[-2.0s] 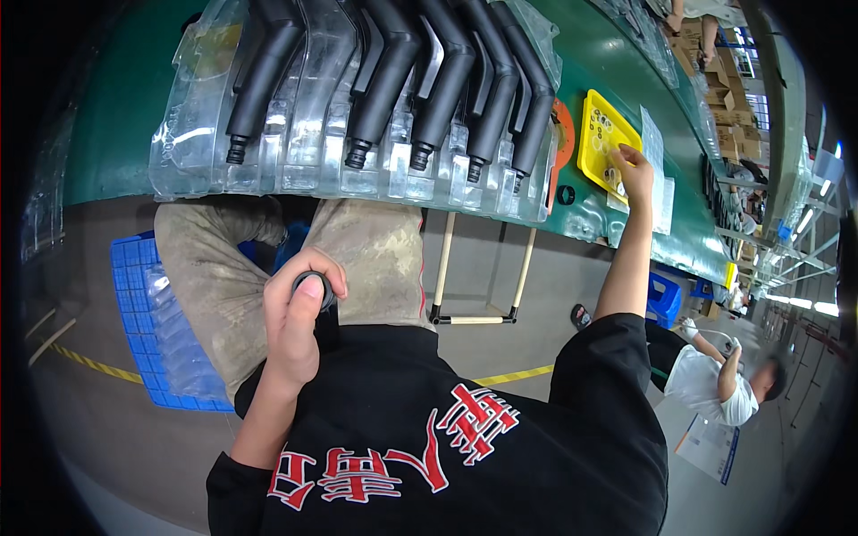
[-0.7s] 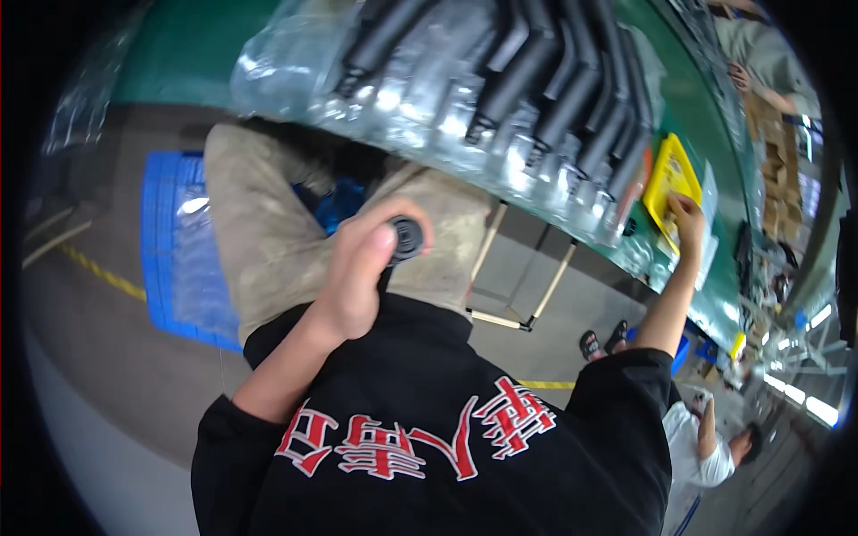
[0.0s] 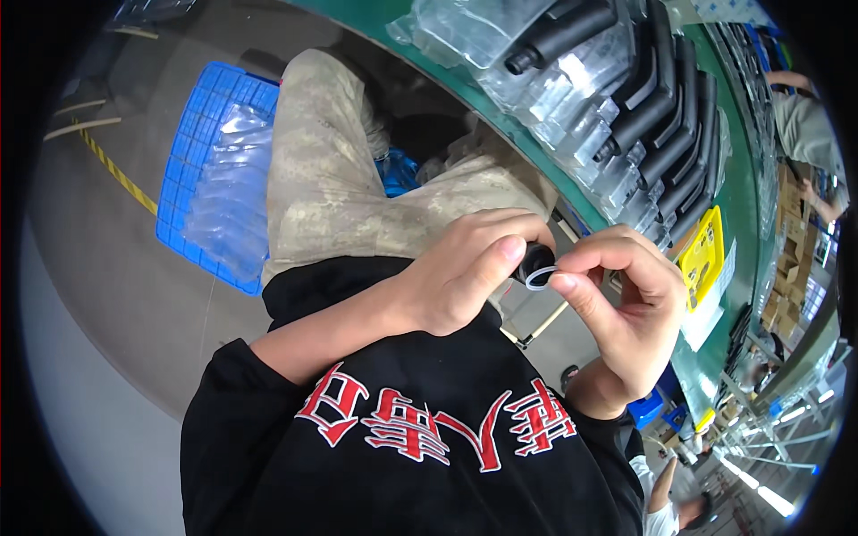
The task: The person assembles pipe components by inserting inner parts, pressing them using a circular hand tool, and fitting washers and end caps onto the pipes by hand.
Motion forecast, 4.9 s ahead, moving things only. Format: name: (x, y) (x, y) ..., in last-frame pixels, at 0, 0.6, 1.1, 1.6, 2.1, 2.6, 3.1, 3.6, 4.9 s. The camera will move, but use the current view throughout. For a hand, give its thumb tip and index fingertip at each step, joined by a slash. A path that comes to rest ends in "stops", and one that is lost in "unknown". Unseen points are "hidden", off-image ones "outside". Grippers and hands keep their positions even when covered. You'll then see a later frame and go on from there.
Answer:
black angled pipe handle: (534, 261) (507, 258) (507, 260) (515, 257) (513, 257) (511, 253) (522, 253) (526, 254) (516, 255)
thin white ring: (542, 277) (526, 270) (527, 272) (526, 260) (528, 261) (525, 258) (523, 252) (528, 253) (517, 254)
left hand: (521, 243)/(540, 258) (524, 266)/(533, 262) (523, 268)/(532, 266) (519, 259)/(535, 260) (519, 264)/(539, 255) (520, 259)/(536, 254) (511, 244)/(536, 251) (508, 237)/(534, 251) (505, 259)/(527, 251)
right hand: (544, 283)/(556, 272) (524, 255)/(532, 244) (525, 264)/(531, 245) (517, 283)/(522, 237) (523, 276)/(523, 236) (529, 266)/(527, 229) (520, 276)/(520, 222) (506, 276)/(515, 207) (519, 276)/(522, 217)

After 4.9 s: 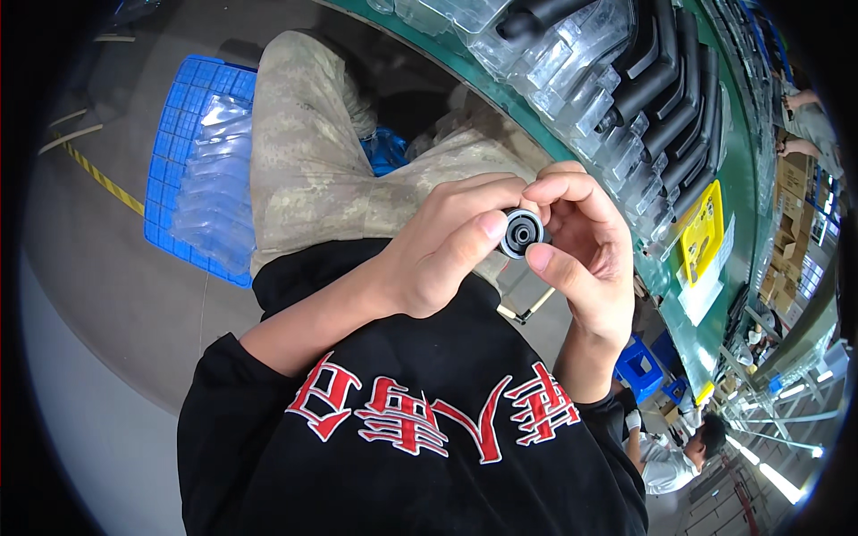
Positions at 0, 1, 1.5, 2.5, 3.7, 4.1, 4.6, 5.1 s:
black angled pipe handle: (520, 234) (516, 244) (520, 239) (507, 240) (503, 240) (504, 239) (505, 237) (498, 232)
flat metal washer: hidden hidden hidden (567, 245) (513, 244) (515, 245) (513, 239) (513, 238)
left hand: (509, 239)/(531, 229) (535, 272)/(523, 248) (541, 265)/(526, 246) (523, 251)/(523, 242) (506, 237)/(520, 239) unknown
right hand: (524, 257)/(527, 193) (698, 243)/(701, 248) (724, 260)/(718, 254) (562, 272)/(568, 243) unknown

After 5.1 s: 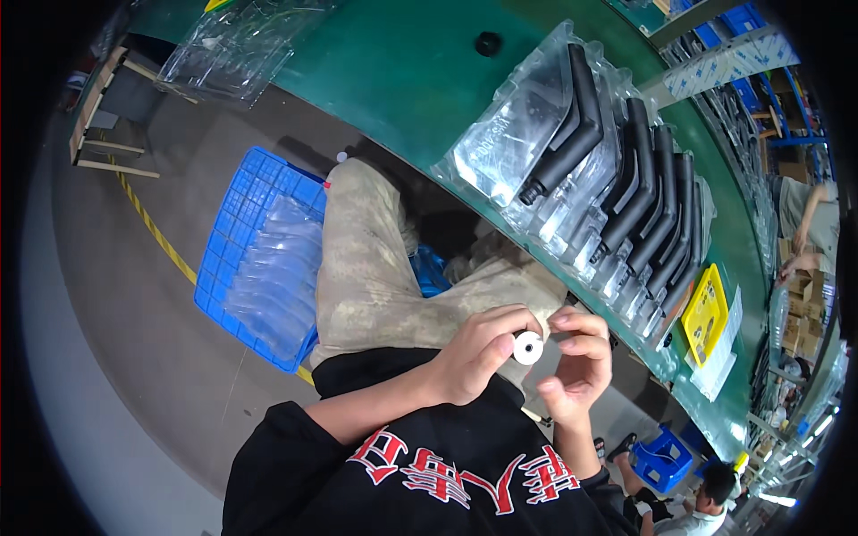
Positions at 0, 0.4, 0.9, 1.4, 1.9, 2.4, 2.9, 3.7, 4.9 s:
black angled pipe handle: (517, 343) (504, 350) (489, 336) (486, 321) (496, 333) (498, 334) (497, 336) (487, 336) (503, 334)
flat metal washer: (528, 347) (529, 360) (514, 346) (517, 320) (527, 334) (524, 336) (526, 336) (529, 335) (490, 352)
black cylindrical sleeve: (488, 44) (488, 44) (496, 49) (618, 238) (540, 341) (526, 344) (515, 349) (510, 340) (489, 344)
left hand: (525, 349)/(533, 344) (518, 379)/(523, 347) (498, 358)/(499, 331) (502, 346)/(501, 318) (514, 358)/(512, 330) (519, 359)/(513, 331) (519, 362)/(511, 334) (521, 366)/(514, 326) (509, 377)/(530, 324)
right hand: (537, 376)/(561, 347) (566, 152)/(568, 126) (496, 56)/(511, 51) (679, 226)/(601, 186) (535, 386)/(563, 291) (502, 397)/(537, 314) (489, 397)/(528, 322) (480, 374)/(516, 317) (667, 357)/(672, 351)

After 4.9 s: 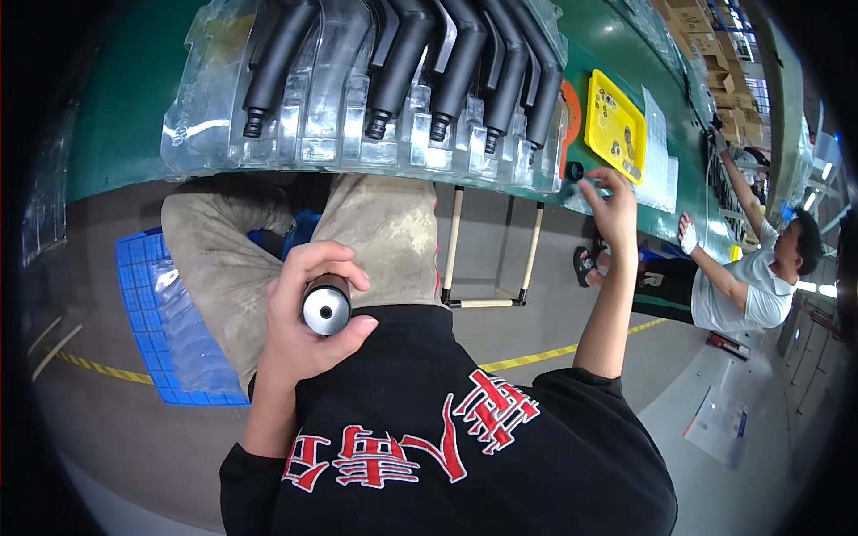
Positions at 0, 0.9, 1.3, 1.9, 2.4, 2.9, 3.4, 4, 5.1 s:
black angled pipe handle: (328, 284) (356, 276) (350, 278) (349, 279) (350, 276) (356, 265) (366, 261) (361, 269) hidden
flat metal washer: (326, 311) (390, 250) (386, 250) (380, 250) (383, 249) (389, 233) (395, 229) (392, 238) (346, 270)
black cylindrical sleeve: (326, 300) (376, 260) (364, 265) (362, 265) (364, 263) (370, 250) (375, 245) (372, 254) hidden
black end cap ring: (574, 172) (392, 254) (357, 265) (355, 265) (339, 274) (348, 258) (369, 244) (371, 250) (377, 271)
left hand: (371, 322)/(350, 255) (393, 285)/(368, 244) (389, 285)/(360, 243) (390, 288)/(360, 249) (388, 287)/(358, 248) (387, 278)/(355, 241) (384, 266)/(352, 239) (390, 274)/(364, 243) (375, 294)/(362, 251)
right hand: (587, 188)/(590, 179) (399, 305)/(419, 240) (364, 308)/(354, 235) (352, 313)/(354, 240) (342, 323)/(343, 250) (347, 298)/(338, 239) (348, 276)/(363, 220) (374, 287)/(375, 232) (374, 303)/(398, 261)

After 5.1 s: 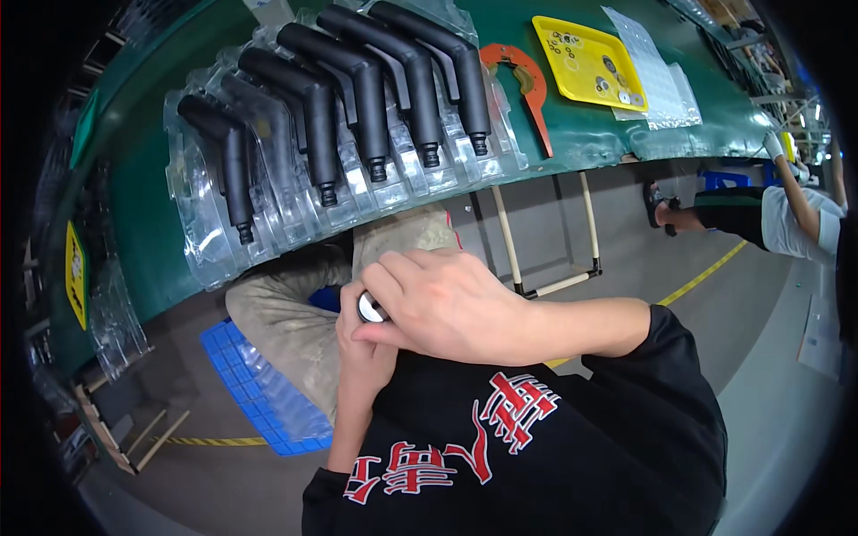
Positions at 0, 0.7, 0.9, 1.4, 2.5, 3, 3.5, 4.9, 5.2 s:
black angled pipe handle: hidden (345, 332) (360, 314) (366, 311) (377, 304) (392, 294) (410, 307) hidden (319, 362)
flat metal washer: (371, 308) (337, 321) (363, 297) (382, 284) (391, 295) (404, 289) hidden (420, 419) (327, 353)
black cylindrical sleeve: hidden (340, 323) (362, 304) (372, 298) (381, 301) (397, 294) (424, 285) hidden hidden
black end cap ring: (373, 308) (337, 321) (363, 297) (380, 286) (390, 296) (403, 290) hidden (420, 419) (327, 353)
orange circular clamp tool: (523, 80) (518, 78) (536, 91) (523, 91) (370, 311) (388, 301) (448, 254) (376, 452) (318, 362)
left hand: (404, 321)/(380, 289) (373, 317)/(347, 298) (386, 306)/(358, 284) (396, 310)/(363, 280) (420, 344)/(364, 284) (417, 325)/(371, 284) (412, 329)/(405, 290) (400, 448)/(408, 428) (352, 390)/(326, 361)
right hand: (380, 334)/(386, 295) (515, 128)/(526, 119) (543, 134)/(555, 132) (553, 188)/(544, 164) (442, 333)/(441, 301) (432, 297)/(402, 258) (447, 281)/(420, 243) (367, 362)/(346, 368) (348, 338)/(337, 323)

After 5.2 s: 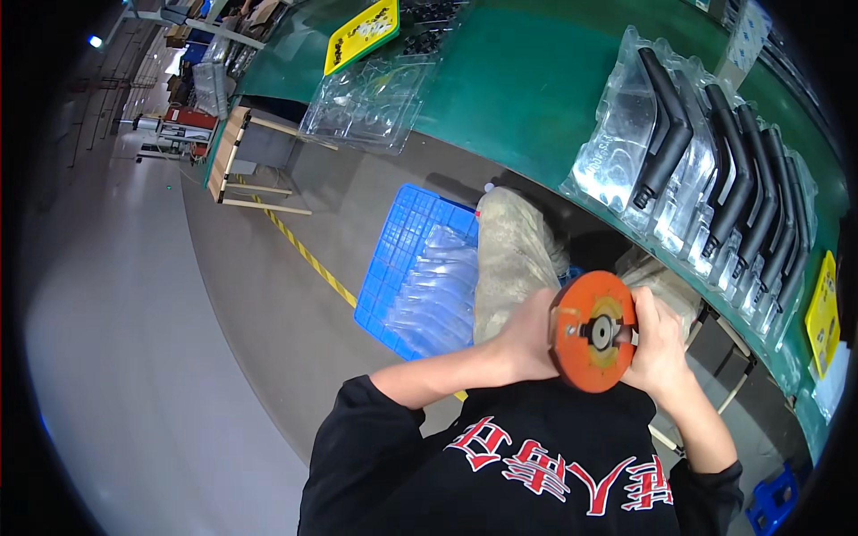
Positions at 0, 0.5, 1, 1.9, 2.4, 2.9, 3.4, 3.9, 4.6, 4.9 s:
black angled pipe handle: (587, 331) (579, 386) hidden hidden (589, 369) (584, 359) hidden hidden (587, 385) hidden
flat metal washer: (602, 332) (596, 382) (586, 430) (608, 407) (610, 366) (603, 360) (606, 401) (600, 380) (604, 382) (620, 381)
black end cap ring: (602, 332) (596, 382) (586, 430) (608, 407) (610, 366) (603, 360) (606, 401) (600, 380) (604, 382) (619, 381)
orange circular clamp tool: (595, 332) (588, 385) (583, 429) (602, 408) (594, 369) (593, 361) (598, 400) (592, 380) (592, 384) (607, 382)
left hand: (589, 374)/(592, 335) (578, 419)/(616, 366) (608, 405)/(639, 359) (598, 422)/(631, 390) (607, 390)/(646, 330) (575, 380)/(608, 344) (594, 411)/(626, 376) (595, 390)/(635, 364) (600, 401)/(629, 357) (599, 410)/(641, 348)
right hand: (616, 336)/(627, 321) (619, 363)/(625, 345) (632, 355)/(639, 347) (628, 334)/(640, 333) (634, 319)/(646, 308) (635, 353)/(642, 334) (636, 348)/(647, 337) (626, 320)/(635, 315) (630, 338)/(637, 327) (639, 335)/(647, 319)

